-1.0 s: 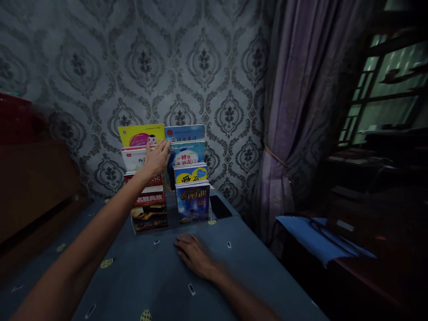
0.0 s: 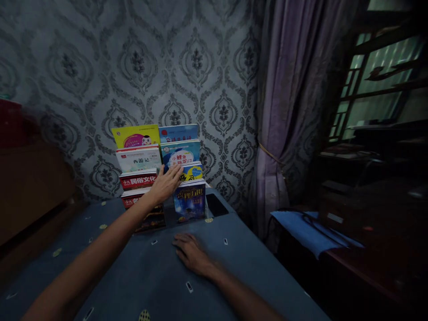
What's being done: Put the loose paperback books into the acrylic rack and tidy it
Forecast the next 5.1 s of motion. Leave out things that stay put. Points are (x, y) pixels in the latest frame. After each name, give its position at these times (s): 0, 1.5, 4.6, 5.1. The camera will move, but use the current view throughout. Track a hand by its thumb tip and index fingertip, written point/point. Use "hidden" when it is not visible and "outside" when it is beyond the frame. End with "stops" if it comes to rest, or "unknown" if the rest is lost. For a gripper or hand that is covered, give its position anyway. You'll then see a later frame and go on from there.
left hand: (180, 179)/(185, 169) (177, 148)/(179, 137) (176, 206)/(172, 185) (147, 216)/(154, 199)
right hand: (176, 252)/(171, 243) (177, 252)/(170, 244) (202, 180)/(196, 184) (204, 198)/(200, 198)

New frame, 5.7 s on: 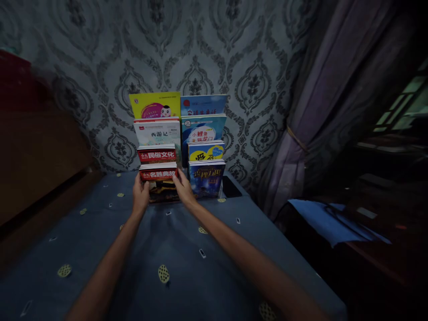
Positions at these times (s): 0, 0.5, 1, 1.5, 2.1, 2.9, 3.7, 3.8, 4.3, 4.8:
black smartphone: (230, 187) (230, 187) (230, 187) (230, 187) (230, 187) (230, 187) (230, 187) (230, 187) (232, 185) (244, 201)
left hand: (148, 181)/(143, 169) (152, 180)/(143, 168) (143, 173)/(144, 166) (143, 175)/(145, 168) (142, 172)/(145, 164) (141, 175)/(134, 164) (149, 229)/(154, 219) (148, 229)/(154, 218) (149, 229)/(155, 218) (183, 229)/(186, 219)
right hand: (172, 175)/(174, 167) (173, 176)/(173, 167) (177, 171)/(174, 166) (176, 171)/(173, 166) (174, 167)/(175, 162) (176, 174)/(174, 168) (227, 194)/(240, 187) (227, 193)/(236, 189) (233, 182)/(239, 183) (248, 213)/(249, 209)

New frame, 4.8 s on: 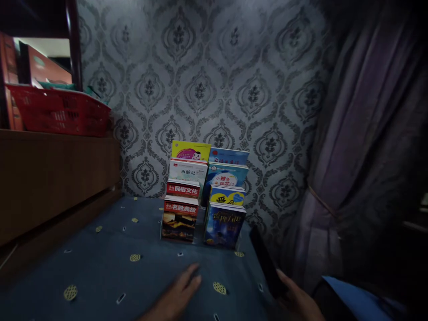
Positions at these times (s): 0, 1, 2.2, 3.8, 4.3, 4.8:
black smartphone: (267, 261) (202, 274) (220, 267) outside outside hidden
left hand: (197, 277)/(199, 266) (189, 239)/(194, 245) (201, 203)/(203, 193) unknown
right hand: (273, 278)/(273, 273) (213, 269)/(201, 265) (228, 260)/(213, 256) outside outside unknown

